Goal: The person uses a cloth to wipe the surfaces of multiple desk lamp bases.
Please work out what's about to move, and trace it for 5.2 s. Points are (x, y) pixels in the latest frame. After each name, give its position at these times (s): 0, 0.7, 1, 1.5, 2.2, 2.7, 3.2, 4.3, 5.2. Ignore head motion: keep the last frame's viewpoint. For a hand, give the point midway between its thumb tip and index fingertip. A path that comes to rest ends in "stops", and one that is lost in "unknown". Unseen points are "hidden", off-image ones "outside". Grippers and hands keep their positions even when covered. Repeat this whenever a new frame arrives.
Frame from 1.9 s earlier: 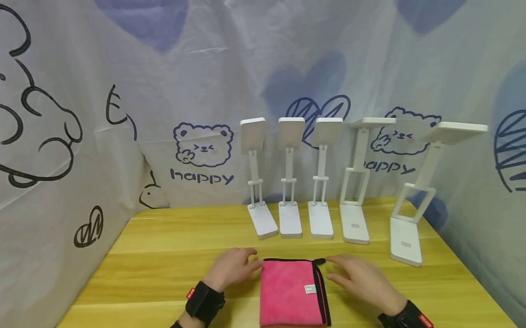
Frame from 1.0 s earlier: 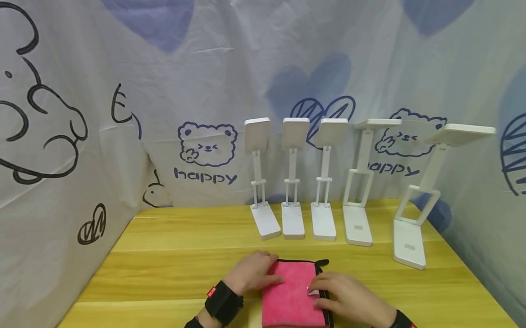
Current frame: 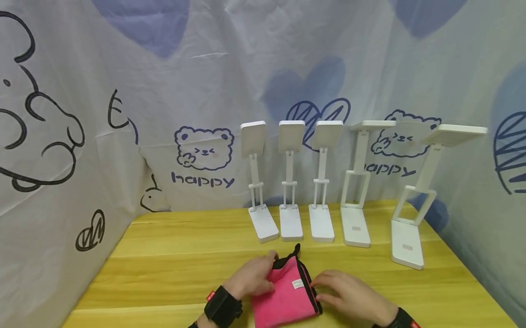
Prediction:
pink and black cloth: (285, 292) (277, 290) (277, 291) (275, 286) (271, 286) (252, 271) (238, 263) (234, 263) (233, 263)
left hand: (272, 267) (269, 275) (278, 287) (266, 283) (271, 276) (251, 263) (241, 253) stops
right hand: (307, 285) (313, 282) (313, 280) (307, 270) (301, 267) (289, 263) (275, 246) (256, 233) (252, 234)

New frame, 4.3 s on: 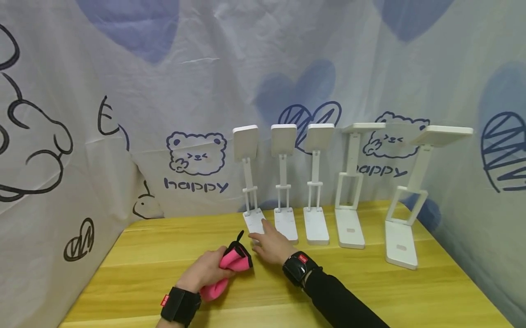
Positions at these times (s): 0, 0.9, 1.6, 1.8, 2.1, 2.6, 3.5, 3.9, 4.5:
white folding desk lamp: (250, 190) (250, 190) (253, 201) (255, 206) (260, 214) (261, 218) (263, 220) (275, 226) (289, 227)
right hand: (250, 237) (246, 239) (249, 257) (252, 264) (257, 270) (265, 231) (261, 215) (273, 221) (286, 223)

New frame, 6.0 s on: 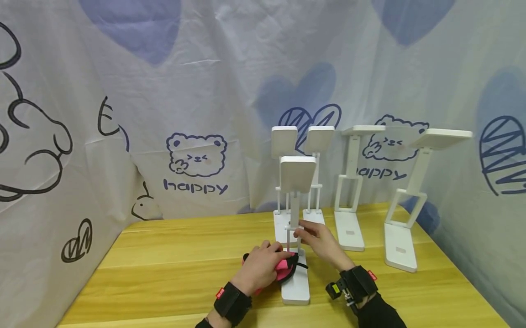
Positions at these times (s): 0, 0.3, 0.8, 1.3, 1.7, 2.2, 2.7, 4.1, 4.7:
pink and black cloth: (278, 271) (284, 270) (288, 275) (287, 286) (275, 279) (271, 265) (282, 266) (282, 283) (270, 264)
left hand: (282, 256) (288, 257) (294, 262) (291, 280) (278, 274) (277, 255) (287, 254) (284, 278) (277, 256)

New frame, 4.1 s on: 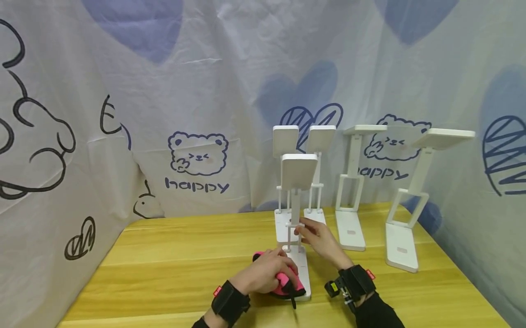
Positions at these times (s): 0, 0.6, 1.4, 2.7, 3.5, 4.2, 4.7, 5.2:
pink and black cloth: (283, 282) (271, 263) (285, 266) (279, 282) (270, 266) (283, 266) (290, 272) (289, 281)
left hand: (285, 277) (277, 255) (291, 255) (279, 278) (276, 263) (287, 255) (294, 262) (292, 276)

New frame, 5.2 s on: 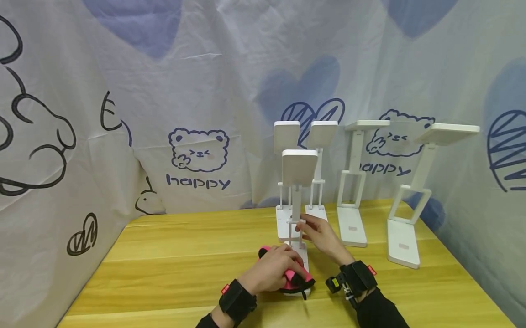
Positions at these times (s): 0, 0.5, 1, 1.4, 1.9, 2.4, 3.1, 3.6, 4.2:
pink and black cloth: (290, 277) (281, 276) (275, 265) (272, 260) (274, 258) (288, 264) (291, 274) (282, 277) (275, 261)
left hand: (293, 272) (283, 271) (278, 262) (276, 254) (278, 248) (292, 252) (292, 268) (282, 272) (278, 256)

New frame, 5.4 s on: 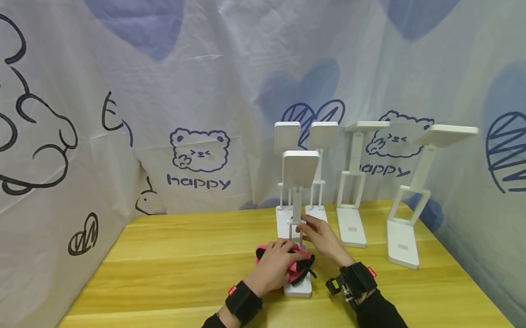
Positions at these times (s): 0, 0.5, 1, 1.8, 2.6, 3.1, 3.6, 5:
pink and black cloth: (291, 267) (290, 273) (282, 278) (268, 278) (242, 265) (225, 260) stops
white folding desk lamp: (296, 223) (296, 222) (296, 223) (296, 223) (296, 223) (296, 223) (291, 224) (256, 202)
left hand: (296, 258) (292, 269) (282, 274) (270, 273) (244, 258) (228, 254) stops
right hand: (294, 219) (294, 219) (293, 218) (296, 217) (296, 248) (280, 277) (280, 286) (252, 256)

